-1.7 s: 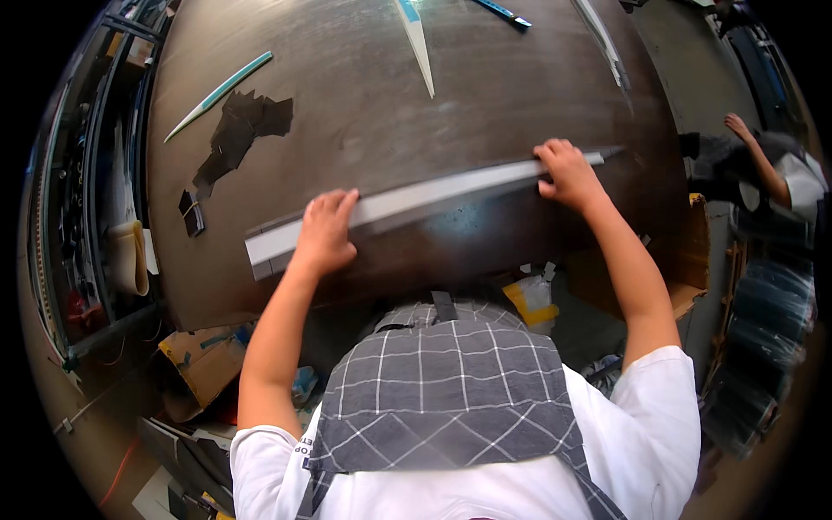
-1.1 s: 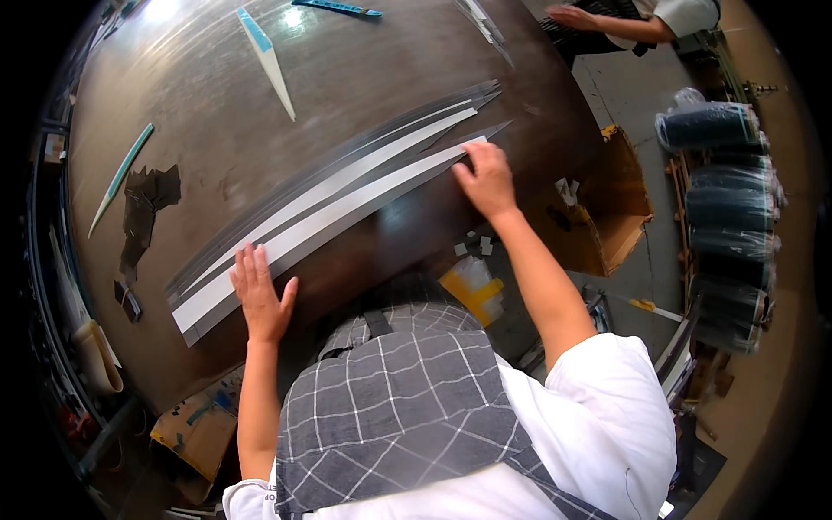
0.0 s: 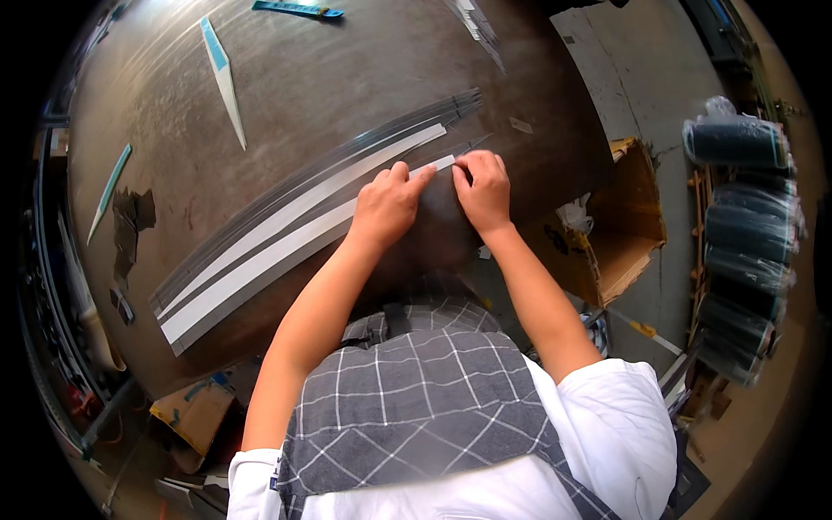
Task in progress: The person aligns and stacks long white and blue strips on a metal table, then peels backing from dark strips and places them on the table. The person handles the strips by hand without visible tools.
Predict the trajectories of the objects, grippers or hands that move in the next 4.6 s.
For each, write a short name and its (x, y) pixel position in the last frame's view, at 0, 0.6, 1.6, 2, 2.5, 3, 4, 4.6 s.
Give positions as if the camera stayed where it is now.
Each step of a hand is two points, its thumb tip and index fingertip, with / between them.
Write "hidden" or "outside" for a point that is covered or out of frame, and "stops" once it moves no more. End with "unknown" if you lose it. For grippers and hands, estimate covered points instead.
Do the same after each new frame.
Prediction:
white backing paper strip: (313, 230) (309, 231) (315, 236) (315, 237) (312, 235) (309, 237) (301, 234) (296, 233)
left hand: (411, 190)/(431, 169) (410, 192)/(430, 173) (425, 198)/(445, 170) (422, 194)/(446, 171) (418, 194)/(442, 171) (420, 190)/(436, 174) (401, 209)/(405, 190) (350, 232)/(339, 208)
right hand: (456, 167)/(458, 161) (452, 170)/(452, 165) (466, 167)/(469, 166) (462, 178)/(466, 176) (460, 174)/(466, 166) (449, 177)/(456, 173) (416, 199)/(416, 196) (394, 314)/(388, 309)

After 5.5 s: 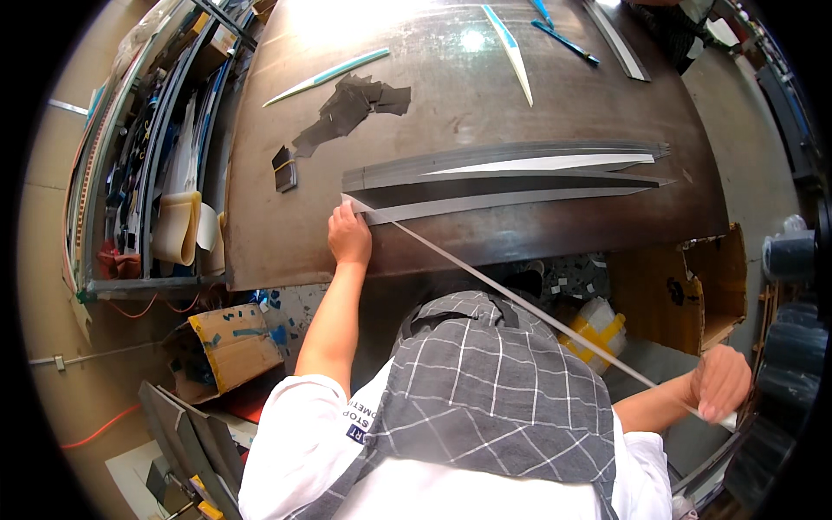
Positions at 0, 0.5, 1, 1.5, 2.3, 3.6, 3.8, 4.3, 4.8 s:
long dark tapered film strip: (501, 188) (501, 193) (542, 187) (529, 199) (539, 194) (480, 132) stops
white backing paper strip: (514, 298) (530, 271) (585, 236) (725, 274) hidden hidden hidden hidden hidden
left hand: (357, 213)/(351, 202) (332, 228)/(332, 228) (568, 250)/(554, 244) (490, 216)/(488, 178) (489, 219)/(486, 183) (483, 205)/(465, 170) (543, 203)/(547, 174) (608, 195)/(623, 183) (609, 195)/(624, 183)
right hand: (714, 416)/(717, 420) (724, 310)/(722, 310) (589, 262)/(590, 261) (738, 293)/(749, 299) (639, 157)/(656, 143) (582, 197)/(593, 161) (636, 190)/(638, 181) (633, 184)/(635, 183) (631, 192)/(634, 190)

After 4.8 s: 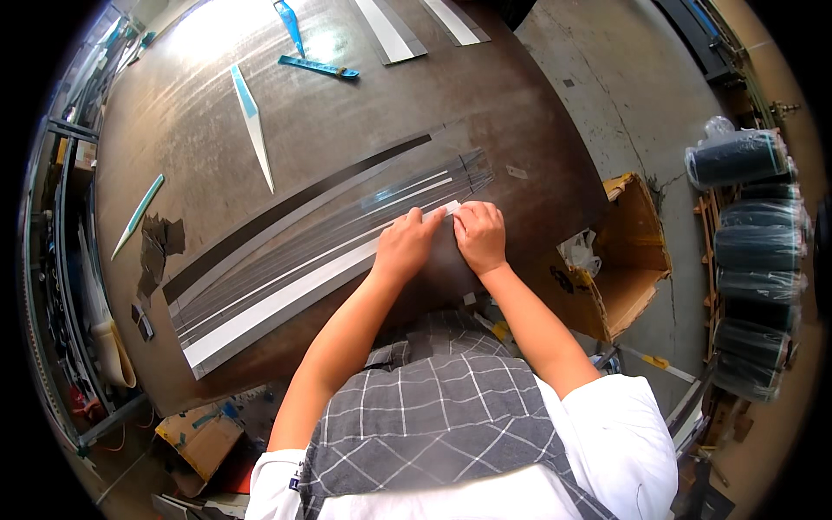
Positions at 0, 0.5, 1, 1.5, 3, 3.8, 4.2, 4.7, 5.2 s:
long dark tapered film strip: (322, 277) (322, 276) (323, 274) (323, 274) (314, 275) (306, 278) (307, 276) (303, 271) (306, 263)
white backing paper strip: (321, 273) (320, 272) (321, 270) (322, 271) (309, 281) (302, 285) (298, 289) (257, 317) (281, 423)
left hand: (427, 230)/(443, 209) (427, 231)/(443, 210) (428, 230)/(444, 209) (430, 229)/(445, 207) (422, 232)/(431, 219) (417, 242)/(422, 223) (391, 271)/(387, 245) (314, 314)/(293, 286) (239, 345)/(216, 330)
right hand: (455, 214)/(458, 211) (458, 207)/(460, 204) (456, 215)/(459, 208) (460, 211)/(463, 202) (440, 218)/(444, 219) (426, 218)/(432, 221) (388, 280)/(393, 276) (326, 418)/(332, 415) outside

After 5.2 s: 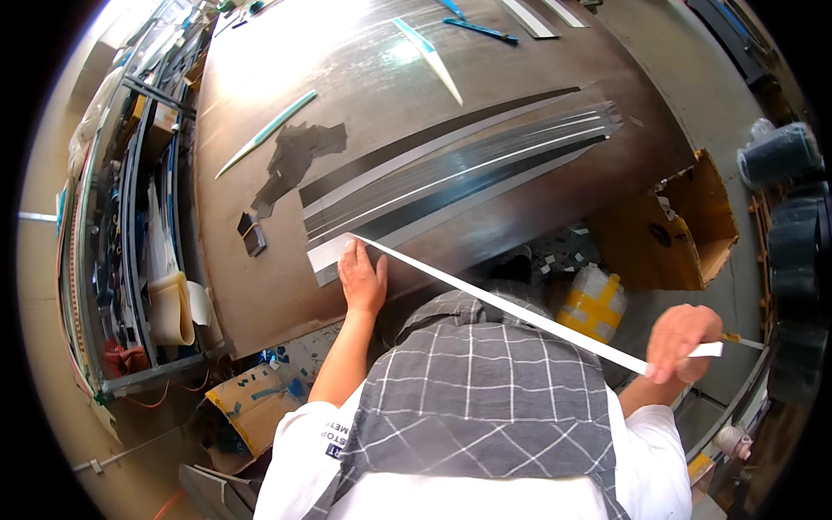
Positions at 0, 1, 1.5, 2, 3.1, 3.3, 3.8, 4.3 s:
long dark tapered film strip: (449, 200) (451, 191) (471, 190) (471, 190) (482, 201) (481, 199) (503, 187) (489, 199)
white backing paper strip: (481, 294) (506, 291) (513, 224) (606, 207) hidden hidden hidden hidden
left hand: (383, 259)/(360, 241) (314, 268)/(312, 267) (498, 248)/(487, 243) (614, 199)/(607, 200) (789, 159)/(797, 134) unknown
right hand: (676, 363)/(683, 351) (670, 254)/(667, 258) (525, 256)/(520, 249) (611, 222)/(609, 219) (574, 161)/(573, 144) (570, 162)/(569, 144) (568, 162)/(567, 144) (575, 155)/(573, 148)

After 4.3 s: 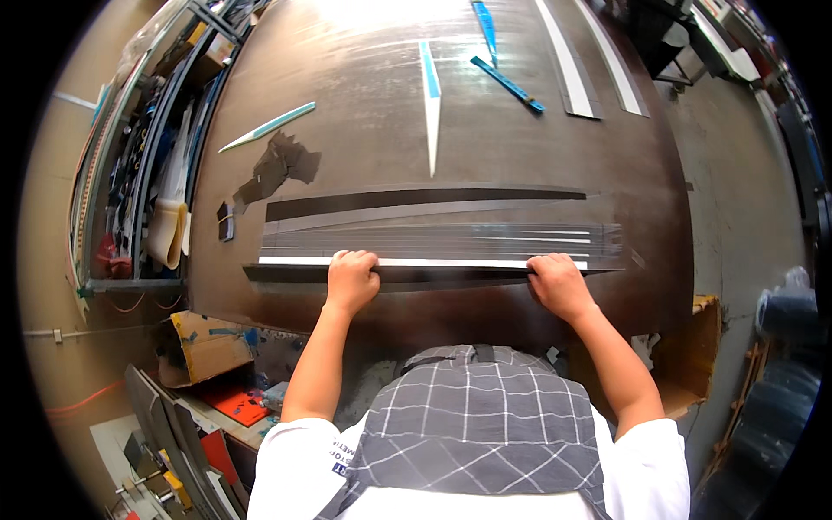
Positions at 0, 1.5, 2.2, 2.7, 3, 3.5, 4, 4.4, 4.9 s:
long dark tapered film strip: (432, 277) (434, 202) stops
long white-backed film strip: (435, 263) (421, 271) stops
left hand: (367, 270)/(371, 265) (381, 294)/(358, 269) stops
right hand: (532, 275)/(532, 268) (590, 296)/(613, 287) stops

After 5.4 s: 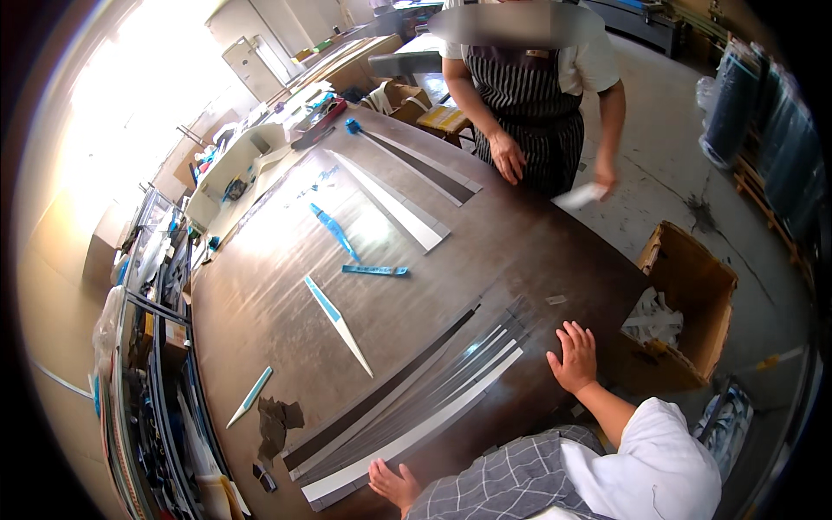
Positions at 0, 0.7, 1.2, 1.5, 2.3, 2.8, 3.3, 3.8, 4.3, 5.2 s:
left hand: (403, 468)/(378, 461) (400, 465)/(376, 459) (382, 463)/(353, 460) (391, 471)/(361, 468) (502, 380)/(510, 363) (501, 382)/(513, 361) (501, 382)/(514, 360) (501, 381)/(515, 359) (502, 382)/(515, 359) (508, 378)/(520, 358)
right hand: (550, 354)/(559, 332) (551, 353)/(561, 329) (513, 384)/(511, 356) (520, 380)/(517, 354) (528, 360)/(526, 355) (529, 360)/(524, 348) (530, 368)/(524, 355) (524, 349)/(527, 345) (524, 354)/(527, 351) (527, 348)/(529, 339)

